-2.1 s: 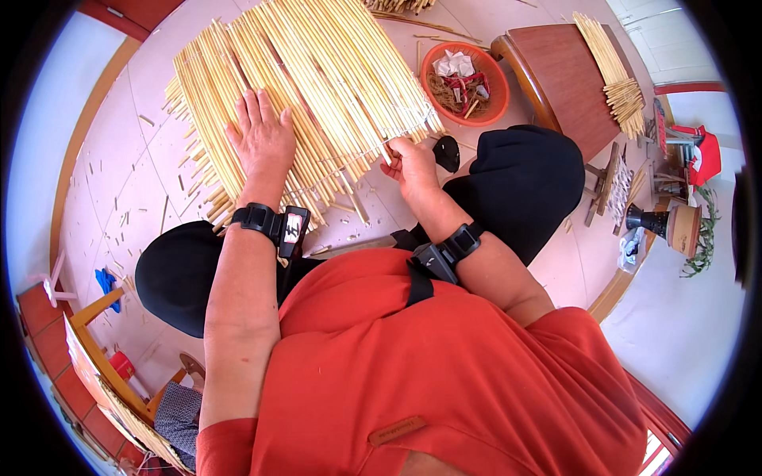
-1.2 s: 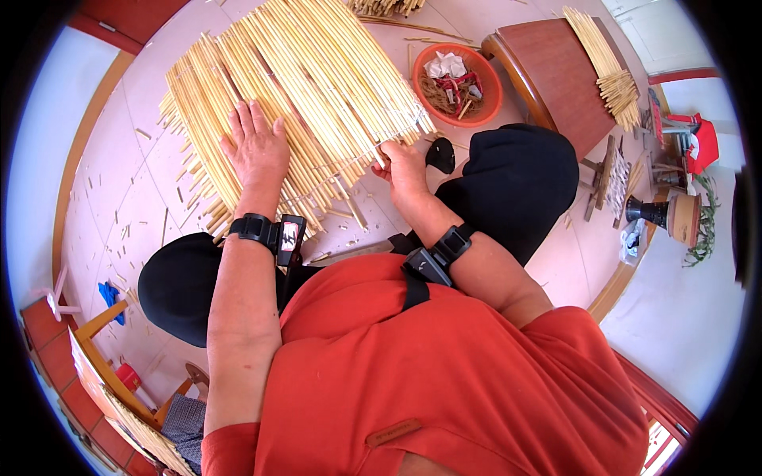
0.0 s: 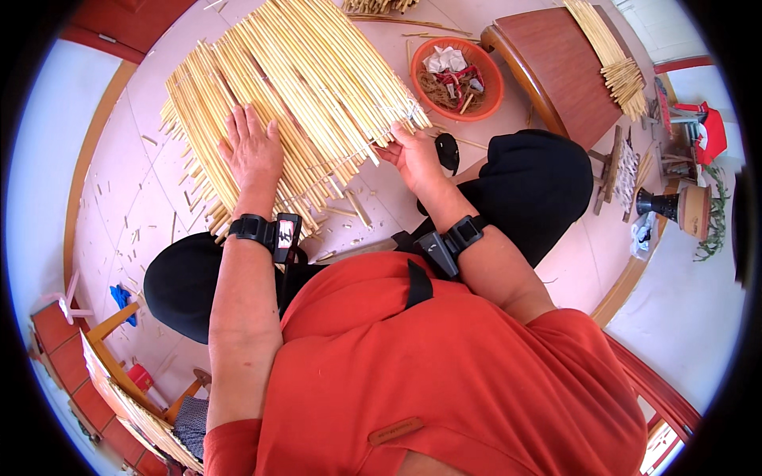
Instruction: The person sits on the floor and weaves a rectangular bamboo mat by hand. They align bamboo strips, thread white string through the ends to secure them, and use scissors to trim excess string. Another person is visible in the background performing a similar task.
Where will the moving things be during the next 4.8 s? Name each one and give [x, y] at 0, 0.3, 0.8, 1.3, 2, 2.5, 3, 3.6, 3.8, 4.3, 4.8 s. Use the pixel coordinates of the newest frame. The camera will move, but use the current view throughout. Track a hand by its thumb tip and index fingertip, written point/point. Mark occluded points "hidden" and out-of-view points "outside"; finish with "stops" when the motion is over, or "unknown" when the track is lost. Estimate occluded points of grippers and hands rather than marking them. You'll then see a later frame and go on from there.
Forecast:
woven bamboo stick mat: [292, 101] [291, 101] [242, 119] [124, 157] [36, 228] [57, 185] [108, 175] [154, 152] [182, 139] [247, 117] [251, 116]
left hand: [271, 122]/[245, 106] [271, 126]/[246, 109] [306, 176]/[282, 126] [151, 202]/[131, 185] [72, 315]/[62, 309] [80, 278]/[71, 264] [93, 265]/[92, 249] [118, 238]/[122, 211] [149, 216]/[156, 194] [231, 183]/[229, 178] [219, 193]/[225, 187]
right hand: [397, 120]/[387, 117] [396, 123]/[390, 117] [386, 103]/[360, 78] [303, 197]/[278, 139] [306, 201]/[296, 198] [312, 204]/[306, 201] [310, 204]/[314, 205] [311, 201]/[300, 195] [323, 188]/[310, 182] [392, 138]/[386, 146] [414, 129]/[403, 137]

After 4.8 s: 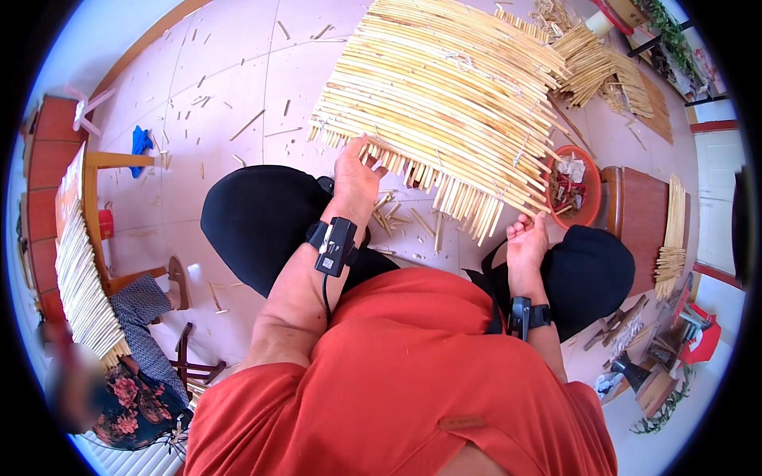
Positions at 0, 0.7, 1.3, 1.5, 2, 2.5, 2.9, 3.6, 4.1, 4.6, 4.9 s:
woven bamboo stick mat: [443, 101] [443, 102] [417, 72] outside [524, 87] [488, 113] [476, 115] [475, 121] [478, 116] [470, 112] [465, 112]
left hand: [362, 137]/[366, 135] [372, 136]/[362, 124] [348, 112]/[336, 93] [287, 79]/[261, 49] [534, 185]/[561, 158] [389, 150]/[372, 110] [323, 131]/[329, 129] [333, 138]/[343, 137] [341, 149]/[351, 145] [362, 162]/[373, 162] [353, 162]/[364, 159]
right hand: [544, 212]/[532, 211] [530, 202]/[510, 197] [520, 194]/[497, 184] [485, 216]/[462, 206] [531, 236]/[534, 162] [518, 201]/[509, 196] [511, 203]/[508, 202] [517, 201]/[513, 198] [519, 203]/[519, 205] [524, 202]/[525, 198] [516, 202]/[518, 200]

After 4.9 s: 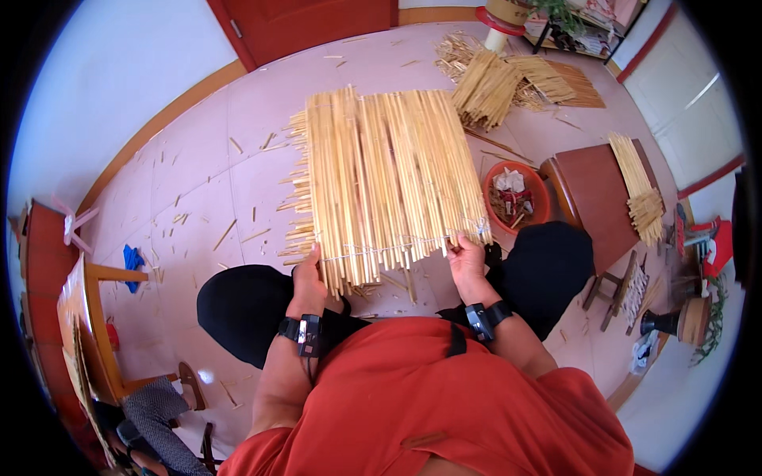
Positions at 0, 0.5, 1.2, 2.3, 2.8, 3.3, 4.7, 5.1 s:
woven bamboo stick mat: [387, 176] [386, 178] [385, 178] [347, 159] [358, 176] [371, 181] [378, 191] [378, 184]
left hand: [312, 245]/[321, 241] [309, 245]/[316, 241] [385, 228]/[374, 196] [322, 239]/[284, 231] [310, 253]/[307, 239] [292, 265]/[310, 269] [395, 279]/[394, 266] [371, 242]/[386, 217]
right hand: [458, 232]/[459, 229] [454, 227]/[457, 228] [457, 225]/[451, 228] [423, 264]/[421, 266] [432, 241]/[434, 222] [413, 252]/[407, 243] [419, 261]/[413, 267] [427, 259]/[420, 263]

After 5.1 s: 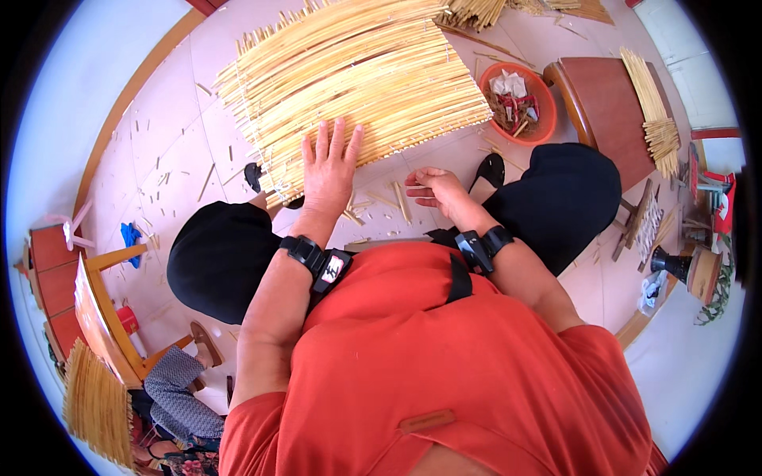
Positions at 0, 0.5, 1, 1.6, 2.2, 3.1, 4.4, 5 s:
woven bamboo stick mat: [348, 93] [343, 77] [343, 67] outside outside outside outside outside
metal needle with white string: hidden hidden [419, 124] outside outside hidden outside outside
left hand: [346, 159]/[359, 128] [337, 156]/[354, 124] [334, 136]/[349, 101] outside outside unknown
right hand: [416, 173]/[410, 178] [444, 148]/[443, 151] [462, 119]/[462, 125] outside outside unknown

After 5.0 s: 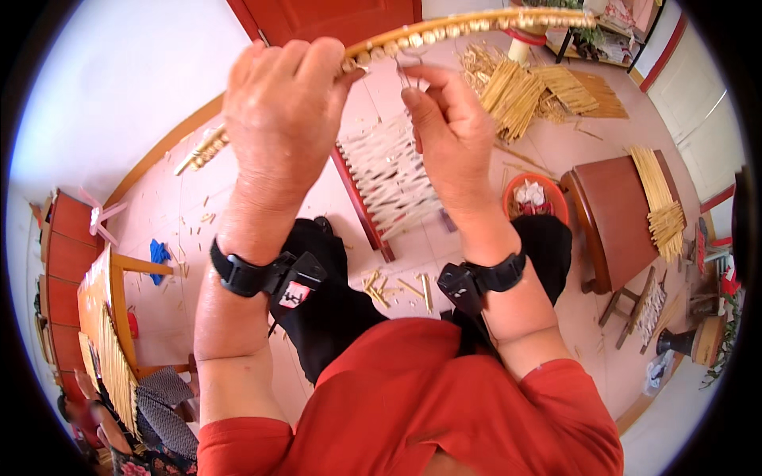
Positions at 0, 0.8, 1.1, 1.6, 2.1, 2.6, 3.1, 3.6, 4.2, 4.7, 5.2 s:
woven bamboo stick mat: [381, 45] [391, 187] [391, 187] [392, 189] [394, 187] [395, 185] [394, 185] [398, 184] [403, 170] [408, 119] [419, 114]
metal needle with white string: [404, 75] hidden hidden hidden hidden hidden hidden hidden hidden [448, 149] [428, 128]
left hand: [347, 77]/[334, 72] [393, 266]/[382, 261] [353, 223]/[394, 243] [377, 215]/[396, 240] [378, 216]/[396, 242] [380, 217]/[397, 242] [380, 217]/[407, 240] [379, 217]/[404, 240] [383, 219]/[379, 195] [371, 149]/[375, 125] [361, 127]/[364, 96]
right hand: [405, 98]/[403, 87] [408, 238]/[400, 239] [408, 238]/[400, 239] [406, 236]/[400, 241] [404, 232]/[399, 231] [405, 232]/[401, 233] [406, 230]/[402, 233] [415, 237]/[413, 241] [431, 224]/[432, 230] [462, 167]/[467, 173] [444, 156]/[448, 140]

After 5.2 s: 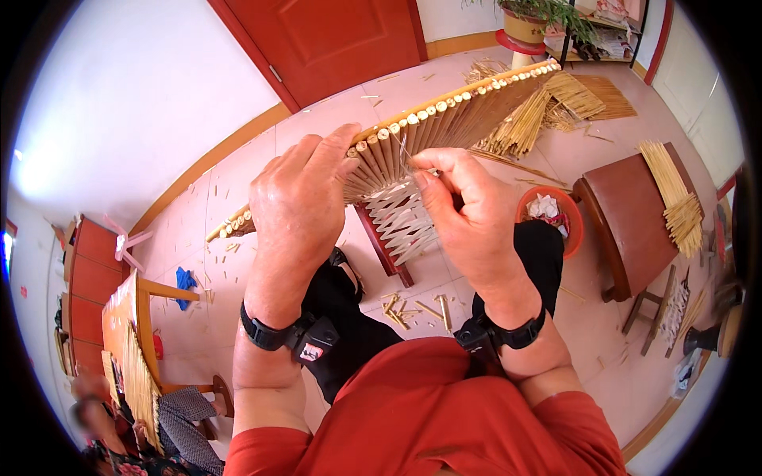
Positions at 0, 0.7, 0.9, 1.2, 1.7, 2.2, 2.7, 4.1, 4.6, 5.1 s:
woven bamboo stick mat: [399, 143] [408, 137] [408, 139] [416, 151] [434, 201] [434, 200] [434, 200] [387, 248] [400, 236] [399, 233]
metal needle with white string: [406, 155] [414, 146] [419, 146] [431, 175] [476, 244] [472, 240] [470, 237] hidden hidden hidden
left hand: [350, 159]/[349, 132] [357, 145]/[358, 119] [364, 154]/[362, 125] [385, 192]/[376, 154] [419, 249]/[425, 224] [421, 247]/[424, 229] [423, 251]/[426, 230] [475, 264]/[454, 237] [492, 271]/[469, 233] [496, 271]/[471, 229]
right hand: [423, 178]/[424, 163] [431, 182]/[423, 145] [437, 186]/[430, 153] [446, 199]/[437, 175] [480, 258]/[470, 246] [476, 254]/[468, 241] [474, 252]/[466, 237] [525, 235]/[518, 225] [522, 242]/[515, 235] [522, 239]/[517, 229]

